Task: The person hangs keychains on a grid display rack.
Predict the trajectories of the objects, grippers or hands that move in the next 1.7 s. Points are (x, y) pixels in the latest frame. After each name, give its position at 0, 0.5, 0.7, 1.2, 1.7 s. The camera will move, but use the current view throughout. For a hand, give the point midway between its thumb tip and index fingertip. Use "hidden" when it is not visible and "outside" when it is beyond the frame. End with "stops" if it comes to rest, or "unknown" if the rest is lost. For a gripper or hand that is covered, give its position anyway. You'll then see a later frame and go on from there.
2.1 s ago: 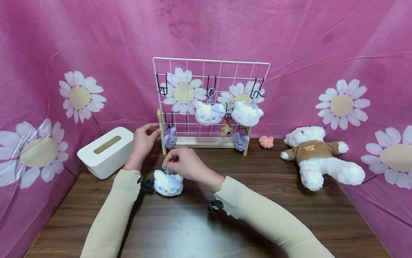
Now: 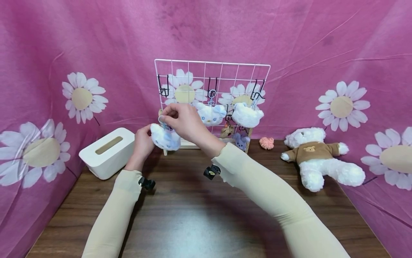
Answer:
white plush cat keychain: (165, 138) (164, 122) (162, 118) (166, 115) (167, 114)
right hand: (163, 117) (162, 99) (162, 94) (165, 91) (167, 88)

